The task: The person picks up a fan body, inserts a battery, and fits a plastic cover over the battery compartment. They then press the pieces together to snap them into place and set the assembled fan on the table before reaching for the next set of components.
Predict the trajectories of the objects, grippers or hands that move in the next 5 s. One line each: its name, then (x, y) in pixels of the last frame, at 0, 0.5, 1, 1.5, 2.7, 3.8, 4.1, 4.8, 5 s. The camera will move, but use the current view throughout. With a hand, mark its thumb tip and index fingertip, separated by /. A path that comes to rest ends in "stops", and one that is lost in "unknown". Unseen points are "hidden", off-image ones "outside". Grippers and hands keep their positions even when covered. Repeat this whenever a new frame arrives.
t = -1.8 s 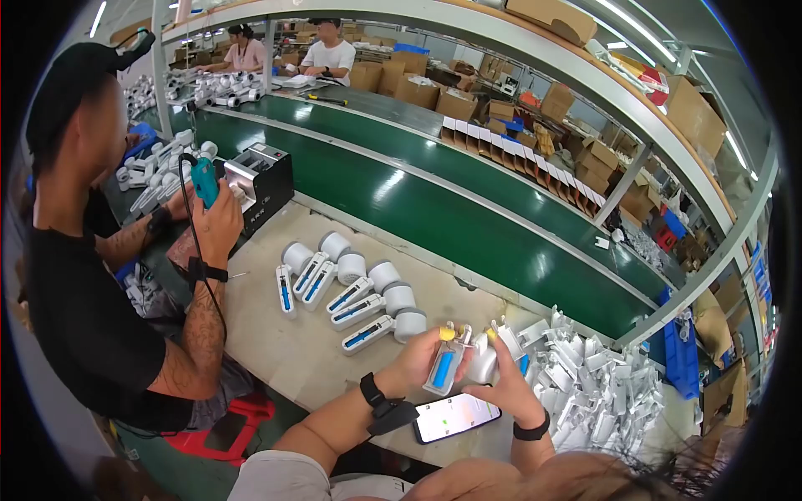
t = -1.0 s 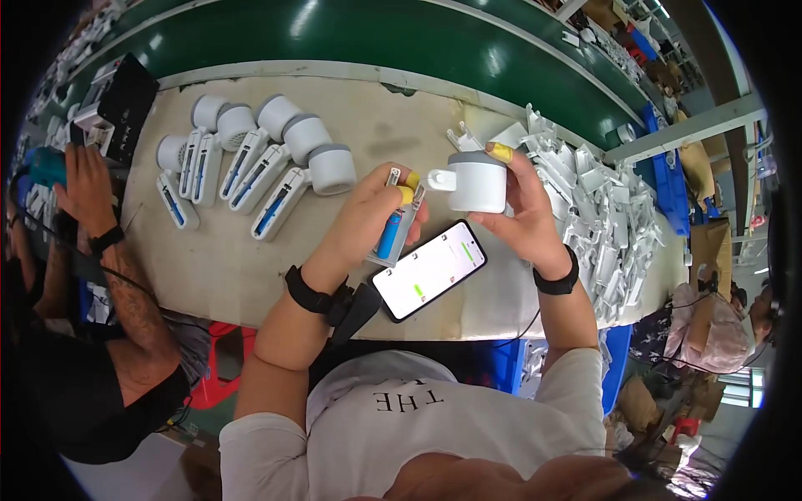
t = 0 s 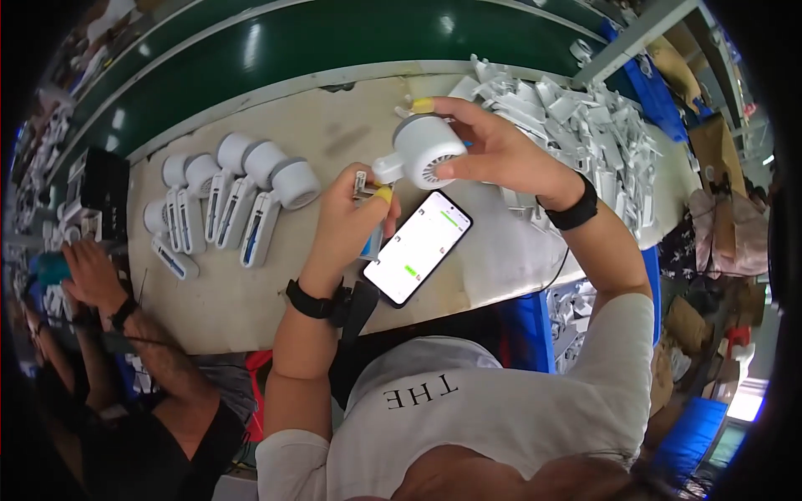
white handheld fan with blue battery: (399, 175) (393, 176) (412, 181) (386, 193) (319, 168) (292, 187) (323, 200) (251, 203) (257, 203)
smartphone with lit screen: (417, 248) (417, 248) (417, 248) (417, 248) (417, 248) (417, 248) (417, 248) (398, 270) (403, 262)
white plastic battery cover: hidden hidden hidden hidden (371, 191) (349, 206) hidden hidden hidden
left hand: (384, 198)/(382, 188) (381, 189)/(379, 180) (410, 210)/(400, 185) (391, 218)/(395, 204) (317, 164)/(326, 146) (297, 191)/(307, 160) (325, 219)/(314, 209) (277, 204)/(252, 181) (316, 181)/(295, 157)
right hand: (440, 175)/(419, 108) (438, 176)/(404, 108) (454, 177)/(407, 128) (402, 179)/(373, 135) (377, 223)/(361, 159) (376, 234)/(401, 221) (398, 199)/(389, 175) (432, 257)/(398, 222) (442, 256)/(408, 219)

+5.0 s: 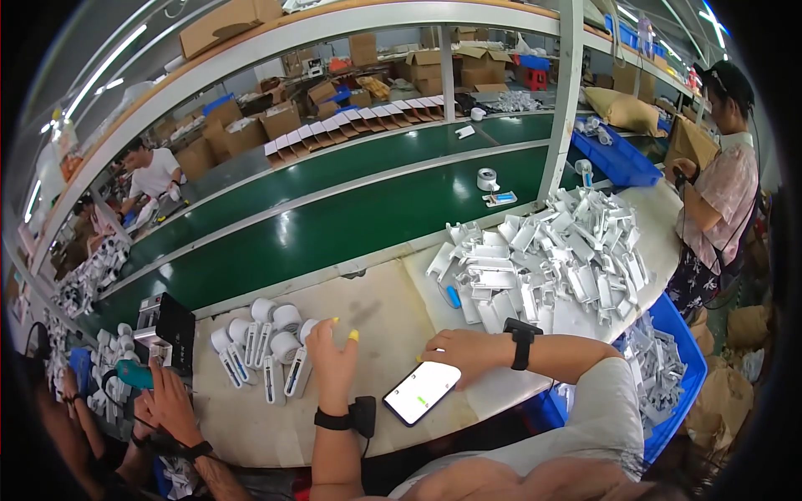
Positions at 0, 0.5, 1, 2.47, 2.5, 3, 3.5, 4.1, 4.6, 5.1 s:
smartphone with lit screen: (422, 391) (475, 151) hidden hidden hidden hidden hidden hidden hidden hidden
white handheld fan with blue battery: (493, 188) (493, 188) (493, 188) (465, 197) (462, 198) (387, 229) (394, 336) (436, 338) (443, 333) (447, 341)
left hand: (349, 338)/(332, 321) (360, 341)/(352, 330) (392, 354)/(389, 341) (398, 362)/(395, 347) (398, 363)/(395, 348) (401, 342)/(355, 310) (370, 324)/(387, 317) (417, 345)/(424, 340) (438, 357)/(437, 347) (454, 363)/(449, 352)
right hand: (457, 383)/(423, 359) (517, 191)/(514, 131) outside (461, 202)/(459, 179) (459, 201)/(457, 178) (402, 230)/(400, 184) (417, 322)/(416, 281) (467, 337)/(449, 290) (468, 342)/(436, 298) (458, 344)/(432, 319)

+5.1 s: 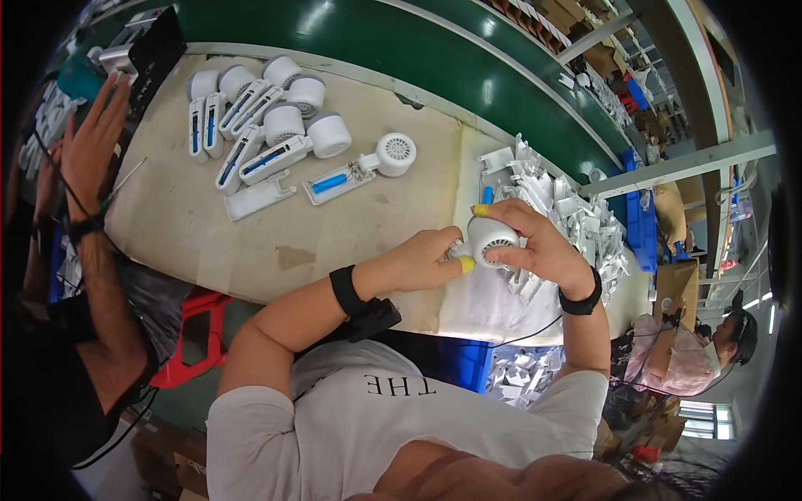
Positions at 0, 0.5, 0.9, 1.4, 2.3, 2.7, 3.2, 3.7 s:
white handheld fan with blue battery: (476, 245) (476, 261) (479, 261) (444, 249) (411, 209) (422, 200) (421, 200) (430, 202)
white handheld fan with blue battery: (363, 168) (363, 168) (376, 168) (652, 266) (635, 289) stops
left hand: (464, 270)/(458, 253) (473, 272)/(478, 272) (473, 276)/(484, 271) (447, 256)/(454, 253) (411, 211)/(417, 208) (426, 199)/(434, 195) (428, 206)/(437, 194) (435, 206)/(442, 191)
right hand: (492, 259)/(482, 215) (416, 185)/(424, 136) (407, 180)/(413, 131) (661, 265)/(655, 260) (617, 315)/(614, 313) (612, 283)/(609, 270) (442, 277)/(449, 258) (518, 264)/(525, 251)

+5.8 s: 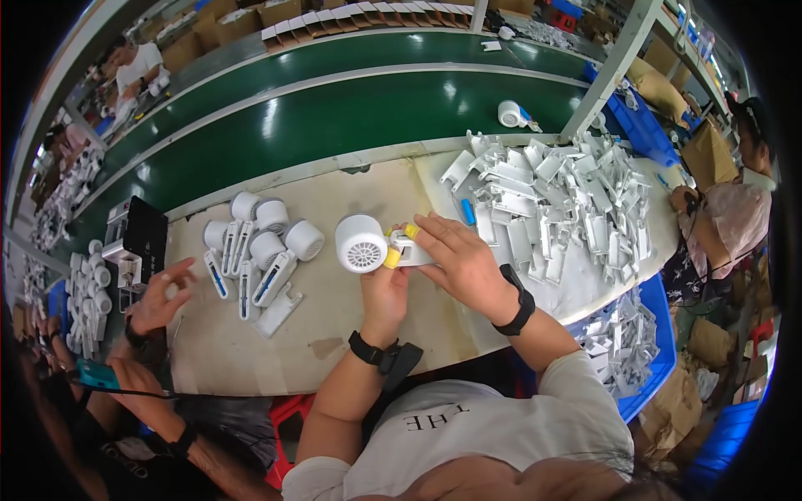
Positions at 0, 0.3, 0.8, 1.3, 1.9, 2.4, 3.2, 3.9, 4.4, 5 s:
white handheld fan with blue battery: (386, 248) (374, 254) (373, 256) (372, 279) (318, 285) stops
white handheld fan with blue battery: (515, 115) (515, 115) (515, 115) (515, 115) (515, 115) (515, 115) (458, 116) (409, 209) (443, 234) (454, 245)
white plastic battery cover: (279, 309) (279, 309) (279, 309) (279, 309) (276, 316) (328, 366) (466, 282) stops
white plastic battery cover: (416, 250) (406, 254) (411, 266) hidden hidden hidden hidden hidden hidden hidden
left hand: (392, 251)/(389, 227) (382, 251)/(369, 232) (376, 257)/(376, 234) (366, 294)/(357, 275) (287, 333)/(277, 319) (324, 394)/(317, 385) (429, 269)/(426, 254) (423, 252)/(390, 221) (415, 243)/(433, 237) (437, 262)/(438, 252)
right hand: (428, 267)/(417, 230) (413, 270)/(400, 232) (426, 270)/(429, 270) (415, 298)/(409, 276) (408, 297)/(401, 275) (431, 310)/(425, 282) (458, 120)/(463, 104) (435, 196)/(422, 169) (479, 234)/(463, 172) (490, 257)/(464, 192)

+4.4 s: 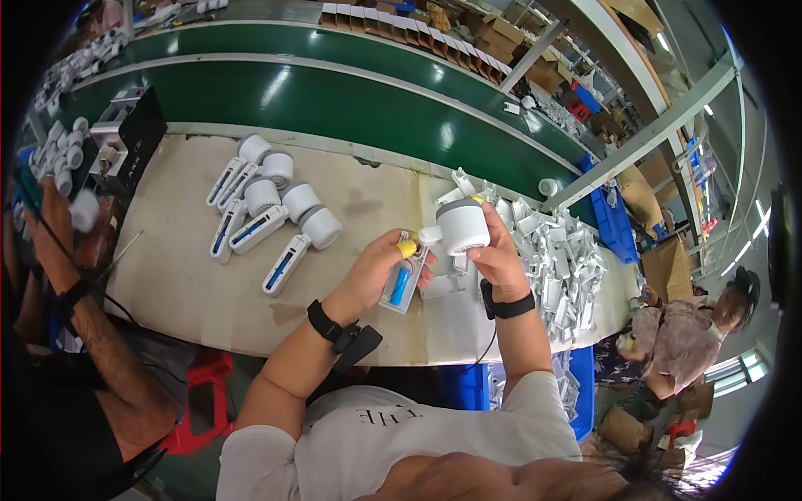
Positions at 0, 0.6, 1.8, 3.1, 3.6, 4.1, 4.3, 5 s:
white handheld fan with blue battery: (434, 244) (437, 257) (408, 242) (439, 275) (435, 263) (442, 266) (443, 271) (437, 272)
left hand: (411, 242)/(425, 243) (420, 267)/(422, 259) (401, 242)/(414, 236) (412, 278)/(415, 280) (413, 265)/(414, 264) (412, 271)/(414, 268) (408, 273)/(410, 269) (421, 293)/(420, 281)
right hand: (470, 253)/(471, 199) (471, 275)/(468, 214) (430, 306)/(416, 280) (448, 282)/(449, 222) (464, 256)/(447, 237) (452, 269)/(452, 229) (450, 278)/(453, 233) (449, 280)/(450, 228)

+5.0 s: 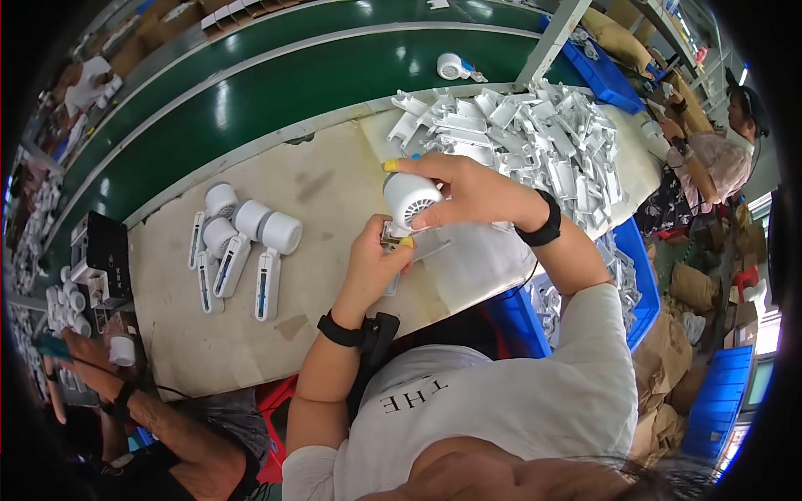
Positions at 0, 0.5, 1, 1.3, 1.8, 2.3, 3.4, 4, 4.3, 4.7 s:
white handheld fan with blue battery: (402, 223) (405, 225) (352, 207) (349, 205) (369, 210) (358, 204) (328, 201) (320, 220) (318, 215) (310, 217)
white plastic battery cover: (431, 244) (431, 244) (414, 255) (433, 242) (433, 238) (432, 234) (421, 186) (358, 214) (358, 216) (352, 221)
left hand: (408, 244)/(402, 232) (410, 238)/(407, 232) (350, 207)/(359, 192) (350, 207)/(355, 191) (376, 214)/(378, 199) (367, 209)/(364, 191) (330, 205)/(327, 186) (334, 213)/(333, 194) (321, 211)/(318, 193) (311, 212)/(315, 193)
right hand: (421, 224)/(398, 167) (414, 221)/(396, 175) (423, 267)/(401, 236) (433, 236)/(422, 215) (412, 232)/(394, 204) (441, 235)/(429, 210) (418, 219)/(413, 183) (369, 228)/(354, 191) (380, 217)/(379, 205) (368, 218)/(380, 222)

